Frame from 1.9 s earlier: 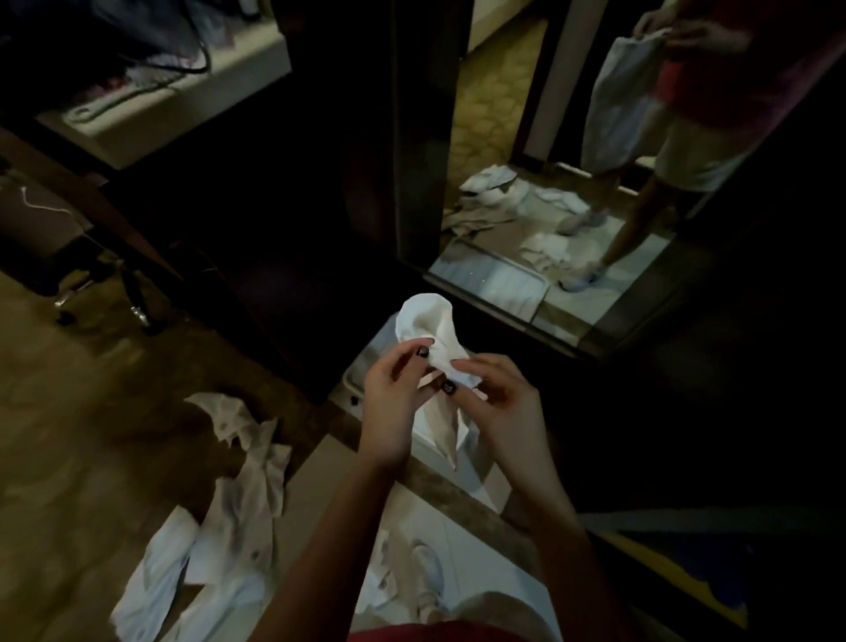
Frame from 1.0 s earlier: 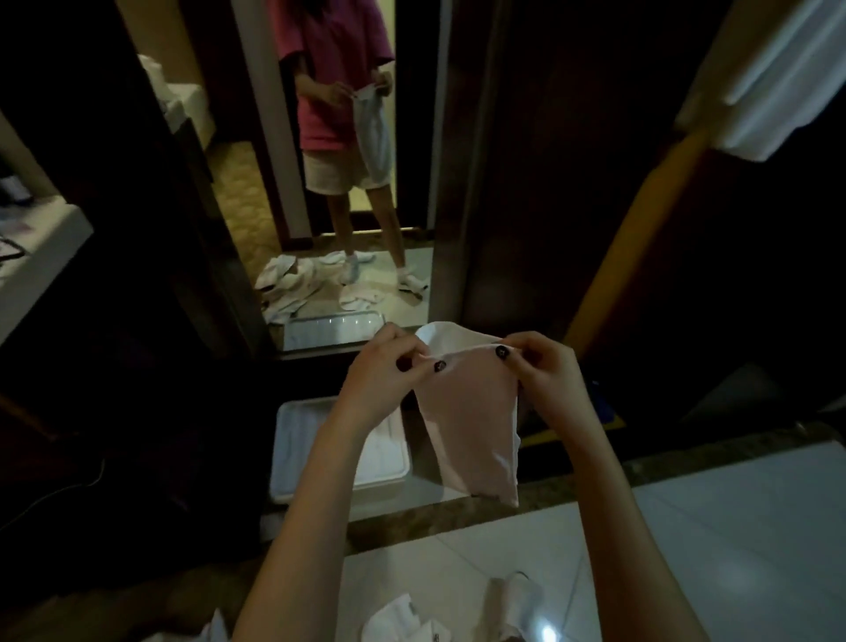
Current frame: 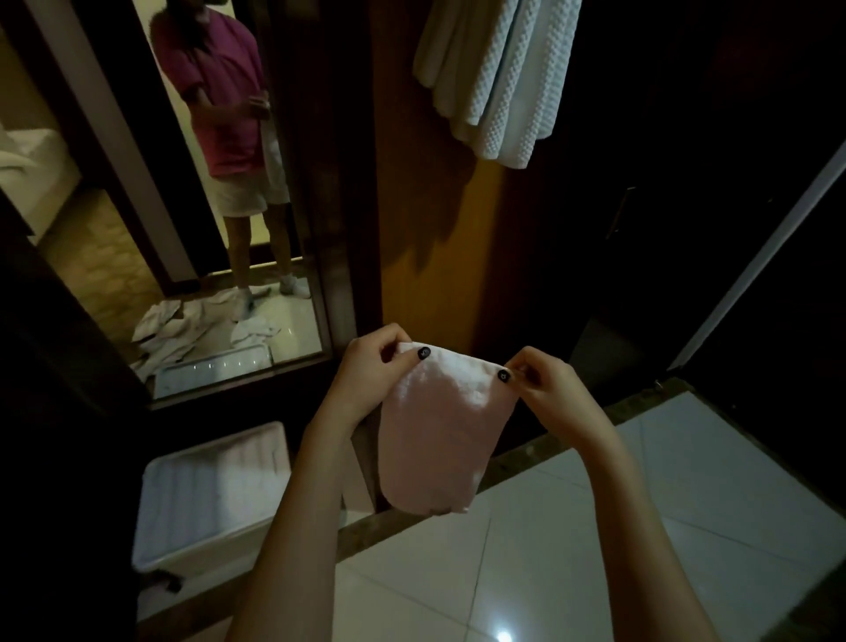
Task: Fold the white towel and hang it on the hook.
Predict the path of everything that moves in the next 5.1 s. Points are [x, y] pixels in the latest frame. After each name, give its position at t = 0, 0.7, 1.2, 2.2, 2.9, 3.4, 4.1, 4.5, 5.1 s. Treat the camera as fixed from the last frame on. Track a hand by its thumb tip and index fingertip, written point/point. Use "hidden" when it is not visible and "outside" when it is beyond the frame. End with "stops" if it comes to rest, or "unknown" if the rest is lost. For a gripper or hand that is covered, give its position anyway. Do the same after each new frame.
white towel with blue emblem: [442, 426] [539, 368] [543, 291] [575, 250] [572, 235] [571, 213] [538, 173] [534, 186] [540, 194]
left hand: [423, 346]/[410, 359] [508, 297]/[497, 298] [507, 255]/[511, 249] [570, 225]/[560, 223] [562, 188]/[557, 183] [559, 165]/[576, 145] [513, 132]/[510, 112] [500, 144]/[487, 129] [497, 157]/[492, 134]
right hand: [500, 369]/[501, 375] [576, 307]/[583, 312] [568, 259]/[573, 261] [587, 225]/[589, 222] [575, 185]/[573, 189] [588, 152]/[584, 144] [576, 218]/[582, 231] [586, 222]/[587, 235] [591, 224]/[578, 227]

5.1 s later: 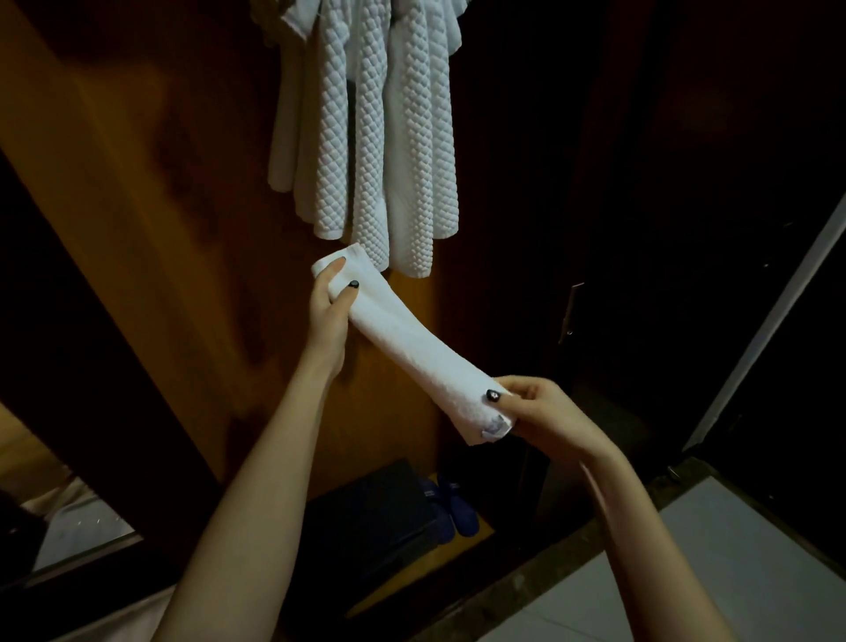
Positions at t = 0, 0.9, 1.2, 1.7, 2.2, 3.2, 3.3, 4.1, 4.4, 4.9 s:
white towel with blue emblem: [412, 344] [398, 319] [391, 328] [420, 340] [435, 328] [469, 263] [470, 233] outside outside outside
left hand: [354, 289]/[345, 259] [357, 226]/[348, 190] [329, 260]/[316, 215] [327, 298]/[325, 278] [315, 284]/[317, 292] [338, 270]/[361, 251] [347, 240]/[359, 220] outside outside outside
right hand: [483, 397]/[472, 394] [446, 414]/[441, 415] [481, 386]/[489, 398] [516, 358]/[531, 371] [538, 322]/[541, 331] [571, 251]/[565, 226] [572, 221]/[566, 196] outside outside outside

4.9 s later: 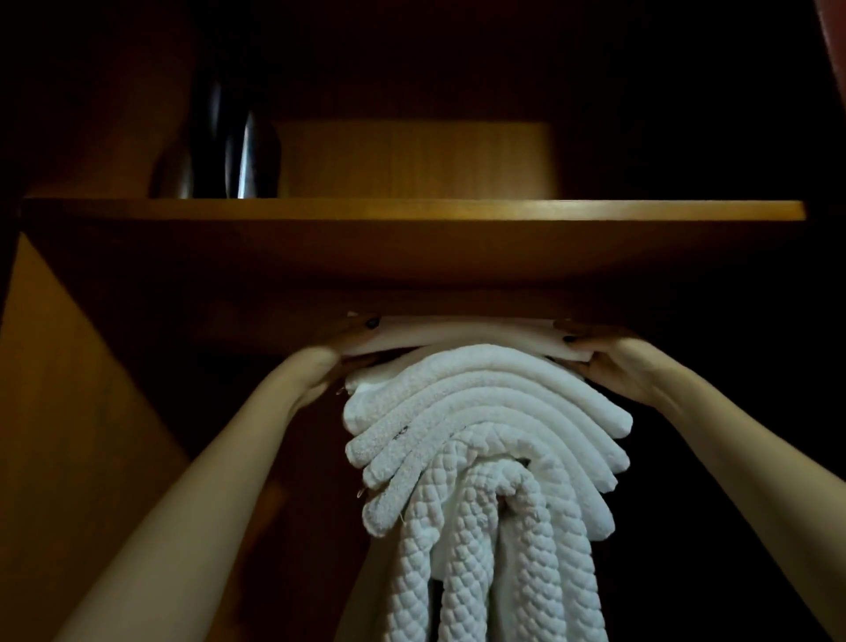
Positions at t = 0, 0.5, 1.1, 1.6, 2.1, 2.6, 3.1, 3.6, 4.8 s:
white towel with blue emblem: [460, 332] [468, 335] [468, 339] [480, 356] hidden hidden hidden hidden hidden
left hand: [378, 327]/[383, 323] [385, 313]/[398, 313] [438, 340]/[430, 364] [372, 409]/[382, 371] unknown
right hand: [562, 345]/[552, 319] [535, 304]/[543, 325] [492, 326]/[496, 375] [476, 425]/[467, 370] outside unknown

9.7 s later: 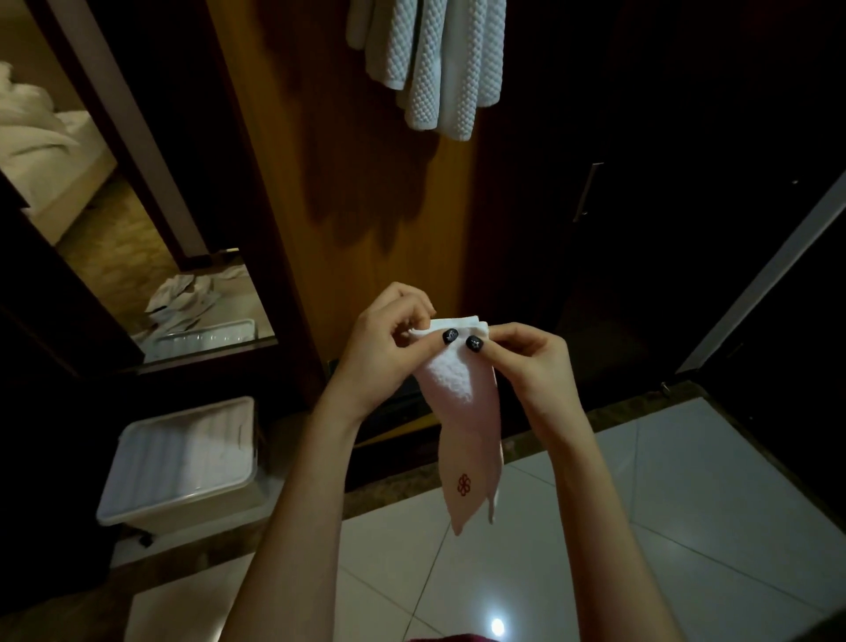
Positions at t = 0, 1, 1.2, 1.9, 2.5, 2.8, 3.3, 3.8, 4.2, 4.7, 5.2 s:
white towel with red flower emblem: [463, 416] [478, 336] [474, 313] [466, 337] [459, 342] [458, 338] [434, 357] [422, 352] [439, 309] [452, 241] [458, 232]
left hand: [447, 332]/[422, 341] [446, 241]/[456, 212] [466, 243]/[479, 212] [450, 262]/[427, 216] [429, 264]/[413, 237] [435, 270]/[425, 243] [419, 279]/[391, 237] [411, 275]/[413, 234] [414, 236]/[416, 191] [413, 162]/[400, 129] [384, 150]/[370, 122]
right hand: [471, 341]/[468, 337] [506, 302]/[509, 283] [497, 284]/[500, 265] [486, 252]/[476, 255] [481, 252]/[470, 258] [465, 253]/[453, 257] [442, 264]/[429, 268] [439, 266]/[443, 278] [470, 267]/[459, 249] [502, 322]/[516, 307] [542, 285]/[549, 259]

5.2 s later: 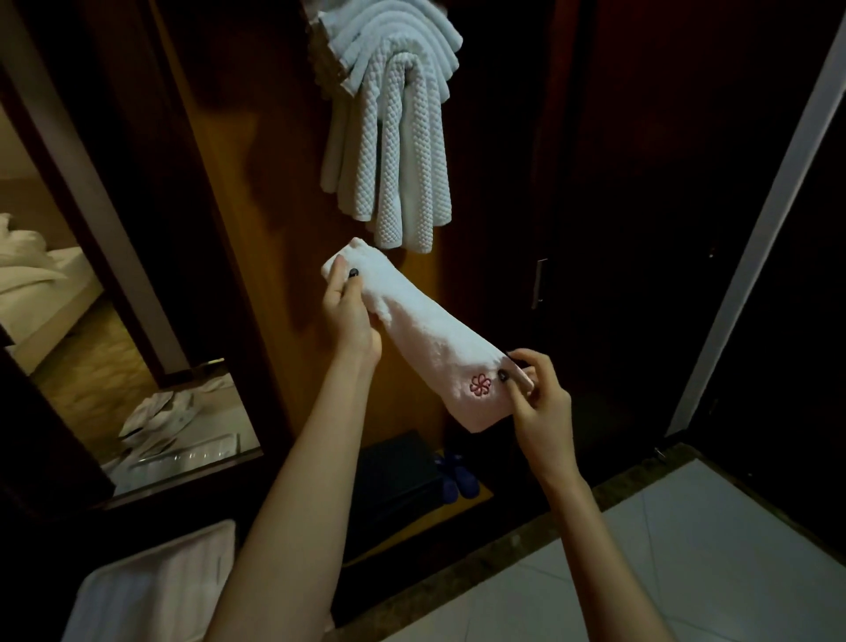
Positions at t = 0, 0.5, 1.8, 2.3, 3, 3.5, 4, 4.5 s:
white towel with red flower emblem: [426, 338] [436, 339] [436, 355] [433, 346] [445, 333] [452, 235] [415, 66] outside
left hand: [357, 278]/[344, 257] [373, 286]/[354, 263] [416, 280]/[404, 242] [407, 268]/[401, 232] [381, 288]/[368, 259] [373, 221]/[379, 206] [342, 58]/[346, 35] outside
right hand: [503, 376]/[504, 354] [522, 366]/[524, 376] [444, 407]/[438, 426] [453, 399]/[446, 419] [523, 366]/[524, 369] [537, 243]/[533, 208] [490, 75]/[485, 50] outside

